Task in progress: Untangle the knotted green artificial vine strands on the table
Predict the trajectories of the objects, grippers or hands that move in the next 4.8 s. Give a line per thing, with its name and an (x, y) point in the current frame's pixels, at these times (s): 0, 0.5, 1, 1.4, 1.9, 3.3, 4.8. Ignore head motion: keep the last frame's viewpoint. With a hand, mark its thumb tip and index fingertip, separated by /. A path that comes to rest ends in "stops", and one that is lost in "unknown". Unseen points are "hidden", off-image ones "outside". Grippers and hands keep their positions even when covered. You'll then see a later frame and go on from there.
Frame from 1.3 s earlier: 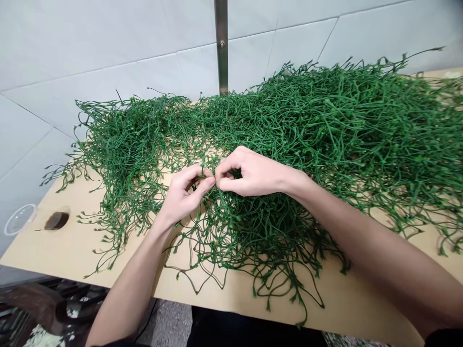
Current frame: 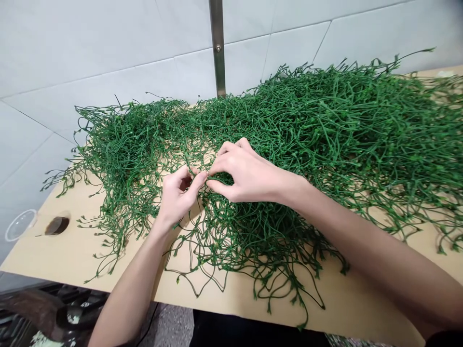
green artificial vine strand: (207, 175) (206, 176) (181, 175) (192, 175) (196, 169) (200, 143) (206, 176)
left hand: (208, 173)/(198, 183) (214, 179)/(203, 191) (175, 159)/(186, 159) (195, 176)/(201, 156) (205, 177)/(191, 143) (144, 150)/(171, 189) (205, 177)/(205, 181)
right hand: (208, 180)/(220, 188) (210, 179)/(219, 186) (205, 180)/(213, 180) (198, 176)/(195, 174) (202, 169)/(203, 174) (215, 149)/(207, 148) (216, 181)/(213, 183)

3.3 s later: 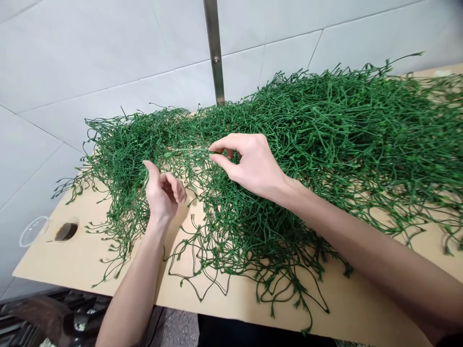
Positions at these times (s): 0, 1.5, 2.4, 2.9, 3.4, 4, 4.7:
green artificial vine strand: (201, 151) (208, 182) (213, 187) (209, 187) (208, 184) (209, 177) (208, 184)
left hand: (149, 159)/(174, 195) (207, 183)/(207, 186) (214, 189)/(217, 192) (208, 183)/(207, 192) (207, 181)/(206, 192) (205, 178)/(207, 185) (205, 179)/(204, 182)
right hand: (216, 156)/(208, 156) (216, 186)/(214, 188) (216, 187)/(235, 192) (224, 180)/(218, 192) (213, 185)/(215, 190) (215, 181)/(210, 183) (210, 193)/(209, 186)

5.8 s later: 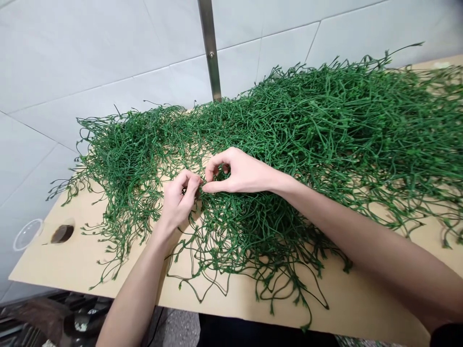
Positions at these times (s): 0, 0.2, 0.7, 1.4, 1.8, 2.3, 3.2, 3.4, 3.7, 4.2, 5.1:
green artificial vine strand: (201, 183) (205, 182) (209, 189) (211, 189) (212, 187) (198, 179) (208, 183) (209, 184) (209, 184) (212, 190) (196, 180)
left hand: (199, 176)/(198, 188) (201, 177)/(199, 185) (206, 184)/(206, 192) (208, 185)/(208, 191) (211, 186)/(211, 196) (196, 173)/(193, 181) (204, 182)/(206, 194) (205, 183)/(208, 195) (205, 184)/(207, 195) (209, 186)/(208, 200) (195, 171)/(193, 192)
right hand: (208, 189)/(210, 188) (212, 187)/(211, 183) (210, 198)/(212, 190) (215, 186)/(217, 197) (215, 190)/(221, 197) (202, 183)/(205, 181) (210, 187)/(226, 187) (210, 188)/(225, 190) (213, 187)/(223, 191) (216, 192)/(227, 193) (200, 175)/(217, 184)

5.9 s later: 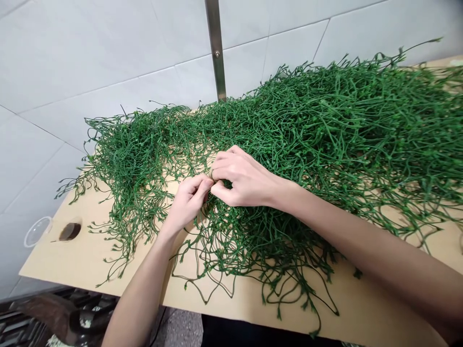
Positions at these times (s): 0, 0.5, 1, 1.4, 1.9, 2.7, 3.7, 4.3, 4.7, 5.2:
green artificial vine strand: (211, 179) (204, 175) (211, 181) (214, 184) (195, 179) (210, 178) (200, 181) (198, 172) (204, 164) (206, 172)
left hand: (214, 177)/(207, 196) (204, 169)/(199, 190) (208, 175)/(207, 194) (209, 179)/(212, 191) (190, 164)/(193, 184) (212, 174)/(206, 188) (196, 165)/(195, 175) (196, 170)/(189, 168) (197, 172)/(189, 167) (204, 176)/(195, 172)
right hand: (216, 182)/(228, 190) (212, 175)/(218, 188) (213, 187)/(223, 192) (217, 189)/(230, 195) (217, 173)/(214, 182) (212, 178)/(215, 179) (205, 188)/(214, 192) (207, 170)/(225, 180) (216, 152)/(217, 163) (219, 171)/(211, 175)

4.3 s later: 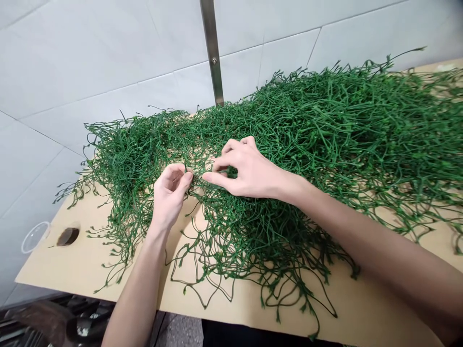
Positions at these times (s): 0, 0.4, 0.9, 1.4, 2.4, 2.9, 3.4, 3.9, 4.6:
green artificial vine strand: (197, 176) (202, 168) (205, 176) (204, 178) (211, 178) (218, 188) (217, 188) (215, 184) (204, 183)
left hand: (194, 174)/(188, 173) (196, 176)/(188, 172) (202, 180)/(194, 176) (203, 182)/(188, 177) (212, 195)/(194, 175) (220, 198)/(213, 190) (220, 193)/(209, 189) (213, 189)/(209, 187) (208, 180)/(194, 177)
right hand: (205, 174)/(223, 184) (214, 157)/(215, 167) (217, 175)/(210, 179) (217, 186)/(209, 181) (219, 188)/(213, 188) (217, 197)/(235, 198) (217, 196)/(231, 197) (216, 191)/(228, 194) (217, 175)/(218, 189)

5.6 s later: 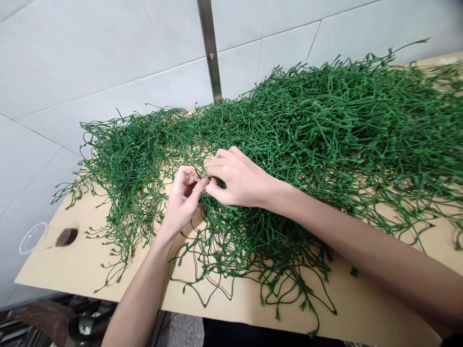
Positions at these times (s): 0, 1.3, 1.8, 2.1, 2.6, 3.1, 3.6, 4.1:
green artificial vine strand: (206, 180) (201, 189) (206, 182) (206, 183) (211, 174) (214, 179) (218, 186) (212, 184)
left hand: (210, 179)/(198, 179) (204, 179)/(194, 176) (206, 177)/(200, 171) (207, 182)/(198, 179) (213, 188)/(207, 180) (215, 189)/(208, 185) (219, 190)/(211, 191) (217, 187)/(209, 187)
right hand: (209, 180)/(218, 188) (223, 168)/(210, 174) (214, 189)/(223, 197) (215, 186)/(219, 191) (214, 187)/(218, 191) (212, 189)/(232, 188) (215, 194)/(236, 189) (215, 191)/(222, 200)

